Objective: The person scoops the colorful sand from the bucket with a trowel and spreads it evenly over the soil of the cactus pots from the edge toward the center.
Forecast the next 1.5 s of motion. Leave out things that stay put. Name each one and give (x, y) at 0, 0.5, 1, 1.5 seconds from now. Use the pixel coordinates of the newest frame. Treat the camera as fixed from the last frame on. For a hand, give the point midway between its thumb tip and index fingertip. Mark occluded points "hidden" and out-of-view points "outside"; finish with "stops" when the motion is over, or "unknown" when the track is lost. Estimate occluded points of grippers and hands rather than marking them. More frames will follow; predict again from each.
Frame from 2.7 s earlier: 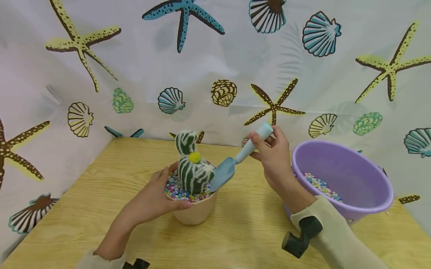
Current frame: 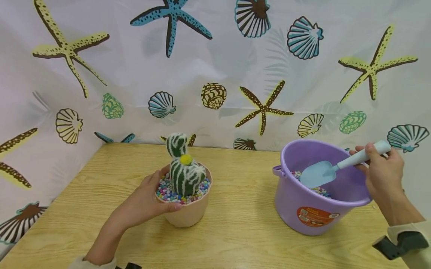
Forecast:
light blue plastic trowel: (337, 167) (333, 173) (328, 175) hidden
right hand: (343, 142) (330, 149) (328, 154) unknown

